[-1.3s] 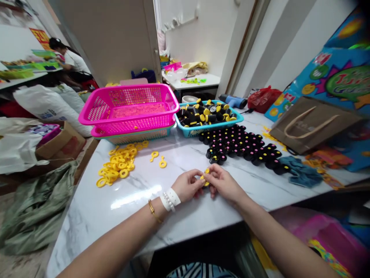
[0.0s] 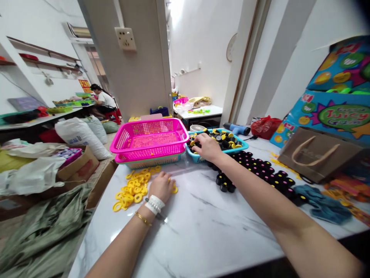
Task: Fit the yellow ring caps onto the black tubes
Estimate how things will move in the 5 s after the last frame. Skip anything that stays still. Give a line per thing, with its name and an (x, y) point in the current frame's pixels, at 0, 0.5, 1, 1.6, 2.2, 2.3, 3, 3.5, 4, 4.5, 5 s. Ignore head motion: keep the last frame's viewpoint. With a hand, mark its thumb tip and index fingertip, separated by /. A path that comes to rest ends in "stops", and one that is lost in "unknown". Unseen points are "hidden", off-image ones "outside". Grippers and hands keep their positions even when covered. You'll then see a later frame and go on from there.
yellow ring cap: (175, 190) (177, 191) (239, 213) (239, 217) (237, 209) (237, 211) (221, 211) (221, 212) (223, 217) (214, 202) hidden
black tube: hidden (225, 187) (225, 187) (222, 189) (223, 196) (221, 206) (217, 213) (219, 216) (220, 222) (212, 209) hidden
yellow ring cap: (167, 180) (167, 180) (167, 180) (167, 180) (167, 180) (167, 180) (167, 180) (167, 180) (167, 180) (167, 180) (187, 197)
left hand: (172, 182)/(173, 179) (178, 194)/(178, 194) (222, 198)/(220, 189) (222, 193)/(218, 196) (225, 203)/(224, 196) (223, 210)/(223, 204) (226, 222)/(224, 219) (229, 220)/(223, 214) (225, 224)/(225, 222) (215, 221)/(213, 212) (176, 186)/(175, 184)
right hand: (194, 149)/(195, 146) (221, 233)/(217, 236) (235, 215)/(238, 220) (238, 213)/(239, 217) (236, 204)/(238, 208) (235, 204)/(237, 208) (221, 205)/(226, 210) (223, 206)/(226, 211) (220, 212)/(223, 210) (215, 205)/(214, 202) (197, 176)/(200, 173)

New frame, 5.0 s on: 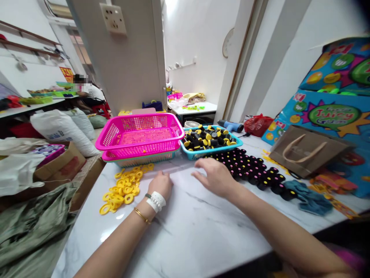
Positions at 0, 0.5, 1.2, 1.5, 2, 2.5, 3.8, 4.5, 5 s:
yellow ring cap: (182, 193) (204, 210) (229, 226) (243, 235) (246, 242) (208, 206) stops
black tube: (215, 175) (215, 175) (206, 188) (200, 199) (202, 200) (201, 205) (201, 206) (205, 210) (200, 209)
left hand: (171, 183)/(170, 181) (207, 191)/(204, 187) (210, 194)/(209, 188) (205, 207)/(203, 196) (203, 207)/(204, 199) (207, 211)/(204, 208) (206, 213)/(209, 212) (206, 201)/(210, 209) (209, 212)/(208, 204)
right hand: (193, 172)/(196, 169) (217, 219)/(212, 211) (232, 225)/(228, 228) (235, 217)/(228, 207) (243, 241)/(241, 239) (203, 204)/(209, 203) (204, 198)/(212, 201) (204, 197)/(211, 202) (208, 197)/(212, 203)

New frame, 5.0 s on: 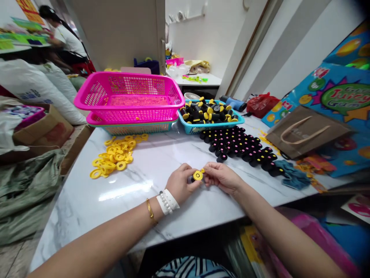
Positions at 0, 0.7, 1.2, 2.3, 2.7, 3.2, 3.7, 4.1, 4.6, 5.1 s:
yellow ring cap: (198, 175) (195, 173) (195, 154) hidden hidden hidden hidden hidden hidden hidden
black tube: (193, 178) (191, 178) (191, 159) hidden hidden hidden hidden hidden hidden hidden
yellow ring cap: hidden hidden hidden hidden (170, 151) (225, 171) (232, 162) (224, 175) (220, 179) (211, 174)
black tube: (222, 158) (222, 158) (222, 158) (222, 158) (222, 158) (222, 158) (221, 154) (208, 175) stops
left hand: (201, 181)/(201, 174) (201, 187)/(195, 180) (189, 176)/(186, 164) (157, 149)/(161, 151) (169, 155)/(170, 153) (228, 172)/(225, 174) (224, 159)/(219, 155) (209, 180)/(208, 172) (213, 182)/(210, 178) (214, 182)/(212, 181)
right hand: (203, 168)/(205, 173) (192, 178)/(195, 174) (194, 154)/(194, 150) (223, 200)/(217, 201) (226, 192)/(220, 193) (229, 177)/(225, 170) (236, 162)/(229, 158) (227, 177)/(219, 172) (225, 180)/(221, 182) (211, 172)/(216, 174)

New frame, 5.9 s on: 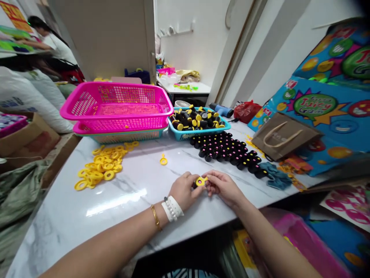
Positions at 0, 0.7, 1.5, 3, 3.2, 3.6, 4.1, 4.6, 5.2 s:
yellow ring cap: (200, 181) (198, 184) (221, 128) hidden hidden hidden hidden hidden hidden
black tube: (196, 185) (193, 186) (226, 125) hidden hidden hidden hidden hidden hidden
yellow ring cap: (164, 161) (164, 161) hidden (213, 186) (205, 174) (197, 173) (198, 173) (198, 175) (200, 176)
black tube: (202, 154) (202, 154) (202, 154) (191, 171) (193, 172) (193, 175) (192, 175) (193, 177) (195, 178)
left hand: (204, 187)/(203, 181) (201, 188)/(202, 187) (180, 166)/(177, 160) (191, 173)/(192, 167) (194, 179)/(195, 171) (195, 181)/(197, 177) (196, 179)/(198, 177) (195, 170)/(196, 172) (199, 178)/(197, 178)
right hand: (206, 177)/(205, 179) (195, 180)/(199, 178) (213, 134)/(220, 130) (217, 181)/(215, 178) (209, 172)/(209, 173) (201, 173)/(200, 173) (197, 173)/(197, 171) (196, 173)/(199, 170) (198, 170)/(200, 171)

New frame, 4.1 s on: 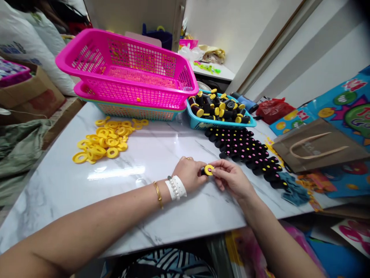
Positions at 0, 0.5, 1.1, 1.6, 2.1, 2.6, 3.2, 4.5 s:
yellow ring cap: (209, 170) (209, 171) (212, 173) (209, 170) (228, 126) hidden hidden hidden
yellow ring cap: hidden hidden hidden hidden hidden hidden (197, 158) (234, 176)
black tube: (223, 155) (223, 155) (223, 155) (223, 155) (223, 155) (223, 155) (223, 155) (220, 170)
left hand: (207, 177)/(209, 175) (209, 166)/(208, 169) (212, 177)/(208, 175) (207, 180)/(205, 175) (203, 174)/(199, 169) (157, 134)/(152, 134) (198, 159)/(198, 158) (223, 177)/(225, 170)
right hand: (212, 171)/(211, 168) (211, 171)/(213, 167) (214, 168)/(213, 168) (210, 169)/(211, 169) (219, 127)/(225, 125) (218, 179)/(217, 174) (232, 189)/(229, 184) (240, 178)/(234, 175)

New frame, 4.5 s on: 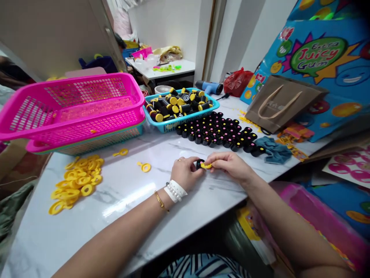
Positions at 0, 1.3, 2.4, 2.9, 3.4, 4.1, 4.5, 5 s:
yellow ring cap: (206, 165) (202, 164) (203, 165) (203, 167) (206, 163) (188, 114) hidden hidden
black tube: (198, 164) (198, 167) (200, 167) (200, 170) (197, 147) (192, 111) hidden hidden
yellow ring cap: (146, 167) (146, 167) (146, 167) (146, 167) (146, 167) (146, 167) (172, 169) (207, 173)
left hand: (202, 170)/(202, 162) (204, 172)/(205, 167) (206, 170)/(206, 169) (209, 171)/(204, 163) (208, 170)/(204, 167) (175, 168)/(169, 162) (148, 174)/(153, 174) (208, 173)/(208, 173)
right hand: (211, 165)/(206, 165) (201, 161)/(203, 162) (201, 162)/(208, 163) (202, 163)/(206, 164) (202, 163)/(206, 162) (185, 118)/(187, 115) (172, 109)/(174, 107) (204, 178)/(204, 175)

